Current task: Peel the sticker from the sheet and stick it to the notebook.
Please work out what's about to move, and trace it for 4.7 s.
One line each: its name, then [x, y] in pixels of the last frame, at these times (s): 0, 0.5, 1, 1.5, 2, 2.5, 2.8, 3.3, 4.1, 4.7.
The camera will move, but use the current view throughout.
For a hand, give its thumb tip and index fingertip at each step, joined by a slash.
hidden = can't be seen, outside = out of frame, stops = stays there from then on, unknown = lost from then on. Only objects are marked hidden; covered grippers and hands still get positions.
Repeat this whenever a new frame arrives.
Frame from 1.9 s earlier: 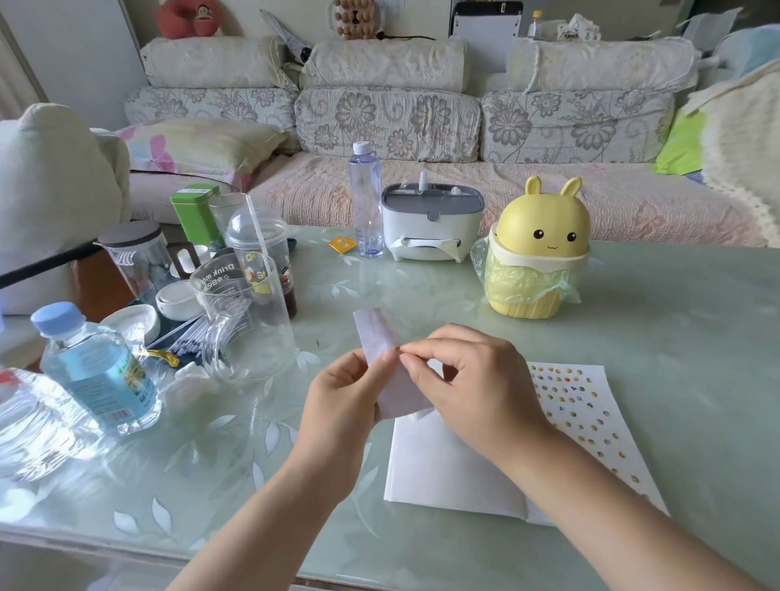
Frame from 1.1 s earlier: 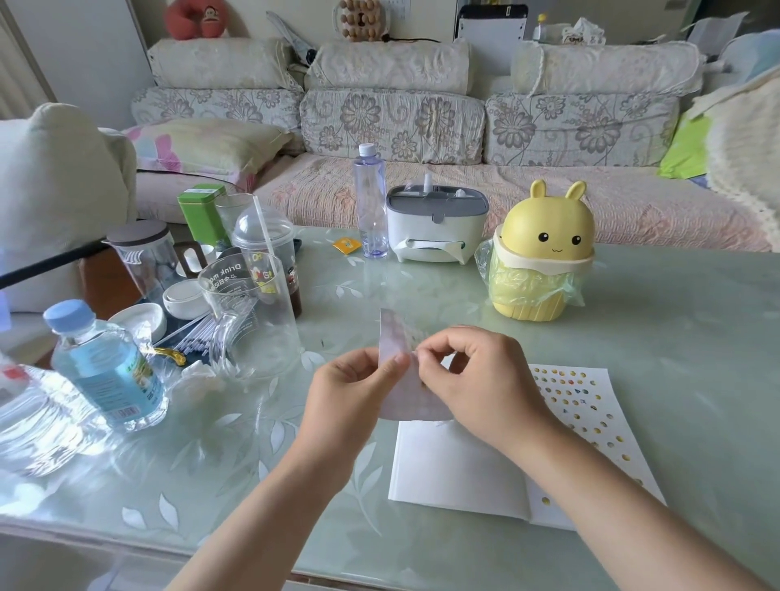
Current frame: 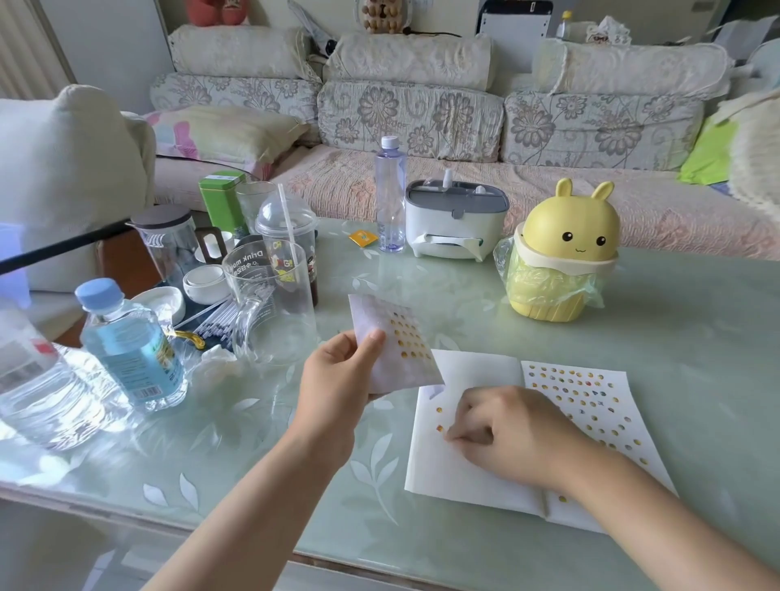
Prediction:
white sticker sheet: [395, 345] [423, 353] [428, 355] [429, 358] [420, 356] [427, 357] [426, 364] [408, 369] [414, 370] [405, 379]
left hand: [381, 333]/[393, 344] [434, 355]/[432, 353] [439, 362]/[442, 356] [433, 359]/[431, 343] [422, 356]/[424, 331] [449, 367]/[436, 336] [441, 351]/[436, 358] [411, 357]/[414, 365] [421, 358]/[424, 372] [403, 362]/[401, 373]
right hand: [453, 434]/[440, 439] [452, 353]/[442, 348] [450, 355]/[453, 361] [453, 355]/[451, 371] [437, 353]/[440, 349] [443, 355]/[443, 365] [441, 360]/[447, 370] [425, 367]/[429, 373] [433, 367]/[429, 373] [442, 385]/[450, 399]

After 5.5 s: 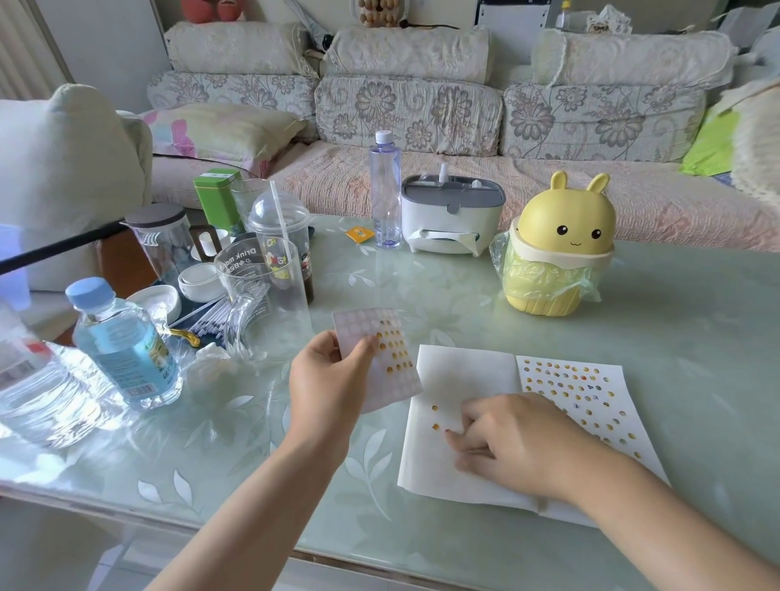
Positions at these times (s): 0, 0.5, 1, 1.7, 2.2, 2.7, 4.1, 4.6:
white sticker sheet: [378, 357] [430, 364] [429, 357] [426, 351] [426, 372] [434, 360] [440, 421] [452, 408]
left hand: [368, 339]/[374, 338] [416, 351]/[430, 359] [429, 363]/[444, 348] [435, 354]/[446, 349] [432, 364]/[435, 356] [425, 346]/[386, 288] [425, 365]/[429, 371] [444, 372]/[443, 371]
right hand: [446, 443]/[458, 446] [452, 361]/[443, 354] [445, 355]/[446, 352] [451, 352]/[439, 346] [453, 356]/[455, 367] [449, 356]/[441, 342] [456, 378]/[456, 390] [463, 377]/[458, 377]

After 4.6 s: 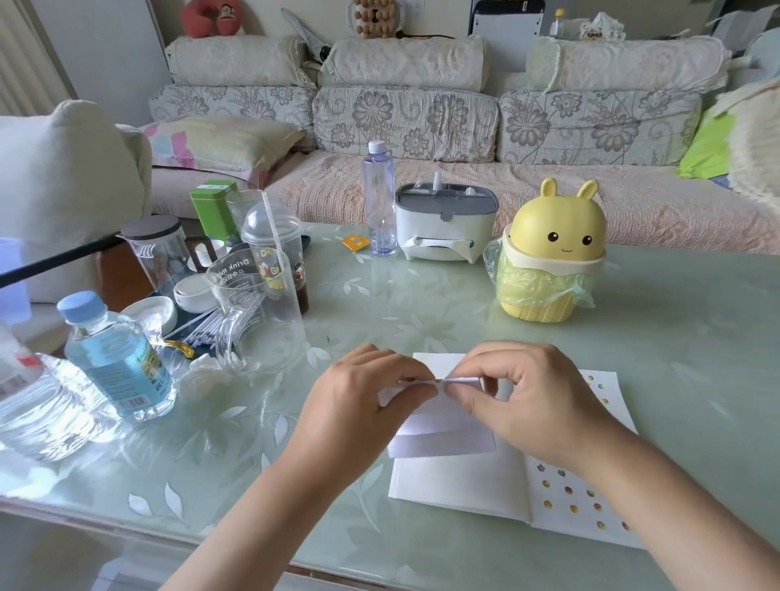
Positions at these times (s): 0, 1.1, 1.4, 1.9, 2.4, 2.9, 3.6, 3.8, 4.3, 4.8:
white sticker sheet: [439, 418] [427, 434] [432, 431] [392, 387] [424, 396] [460, 406] [438, 387] [439, 387] [440, 392] [437, 399]
left hand: [431, 382]/[430, 381] [436, 407]/[432, 407] [437, 405]/[431, 409] [377, 383]/[378, 389] [422, 397]/[419, 397] [406, 371]/[423, 355] [425, 378]/[444, 379] [430, 380]/[450, 379] [427, 380]/[444, 378] [428, 380]/[441, 389]
right hand: [449, 388]/[445, 387] [439, 407]/[449, 416] [443, 398]/[450, 422] [449, 403]/[457, 415] [448, 361]/[439, 398] [457, 373]/[449, 374] [444, 370]/[441, 365] [447, 367]/[449, 371] [451, 365]/[451, 379] [453, 372]/[455, 386]

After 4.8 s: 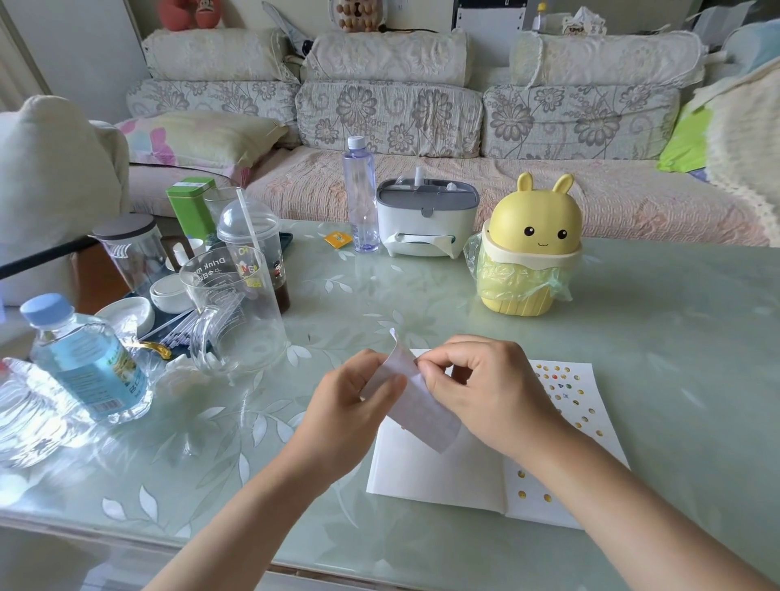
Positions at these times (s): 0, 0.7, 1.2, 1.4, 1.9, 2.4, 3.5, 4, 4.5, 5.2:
white sticker sheet: [412, 394] [414, 396] [377, 372] [353, 360] [388, 361] [413, 383] [422, 412] [434, 412] [419, 375] [412, 386]
left hand: [403, 376]/[415, 384] [400, 382]/[416, 384] [360, 361]/[362, 373] [335, 354]/[343, 361] [369, 362]/[379, 349] [409, 380]/[419, 370] [413, 385]/[390, 395] [413, 382]/[409, 355] [399, 368]/[415, 380] [418, 369]/[431, 371]
right hand: [427, 367]/[429, 381] [422, 363]/[420, 377] [426, 368]/[432, 381] [440, 427]/[451, 442] [432, 429]/[439, 435] [420, 362]/[409, 355] [429, 367]/[435, 385] [434, 368]/[424, 368] [425, 360]/[415, 354] [429, 363]/[417, 376]

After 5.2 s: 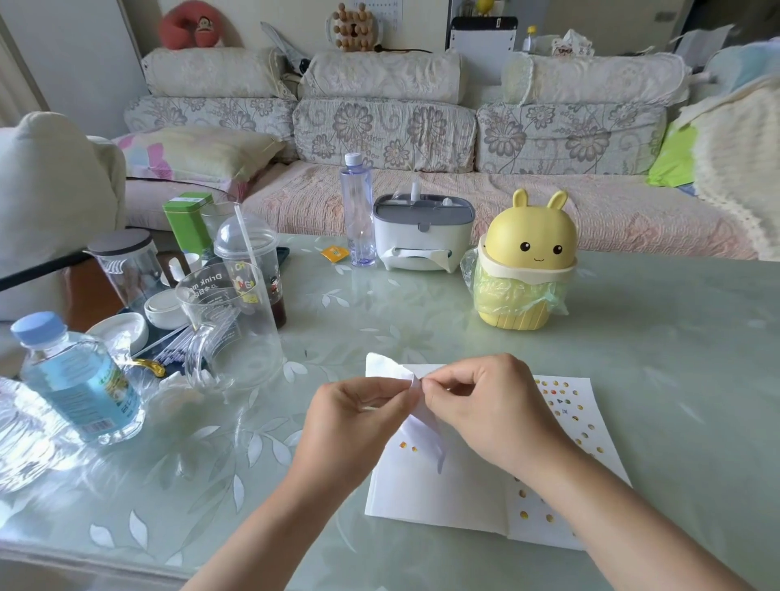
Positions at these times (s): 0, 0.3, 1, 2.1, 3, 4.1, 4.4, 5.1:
white sticker sheet: [412, 405] [414, 400] [399, 383] [397, 384] [382, 398] [378, 379] [390, 381] [407, 380]
left hand: [418, 386]/[430, 389] [414, 390]/[421, 394] [395, 381]/[408, 390] [399, 388]/[408, 399] [372, 405]/[385, 425] [375, 414]/[388, 417] [411, 424]/[424, 429] [416, 413]/[435, 422]
right hand: [429, 381]/[417, 394] [429, 378]/[421, 394] [414, 375]/[411, 384] [414, 377]/[408, 384] [381, 411]/[395, 418] [428, 415]/[419, 409] [430, 414]/[423, 411] [435, 408]/[440, 424]

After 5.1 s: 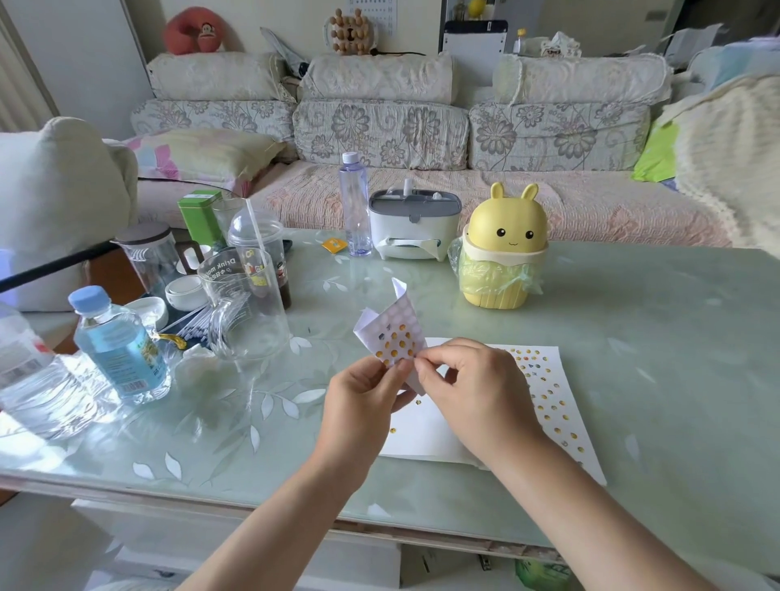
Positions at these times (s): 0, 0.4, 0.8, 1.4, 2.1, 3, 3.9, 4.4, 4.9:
white sticker sheet: [394, 336] [395, 338] [394, 347] [388, 351] [416, 415] [409, 377] [391, 378] [391, 385] [398, 387]
left hand: [401, 363]/[417, 370] [406, 362]/[420, 370] [407, 367]/[418, 381] [399, 370]/[410, 385] [397, 399]/[422, 338] [408, 358]/[416, 365] [398, 367]/[411, 375] stops
right hand: [416, 358]/[420, 371] [420, 359]/[422, 369] [421, 365]/[426, 383] [411, 370]/[413, 383] [422, 375]/[420, 390] [420, 348]/[410, 352] [408, 360]/[398, 368] [405, 360]/[397, 372] [412, 359]/[408, 375]

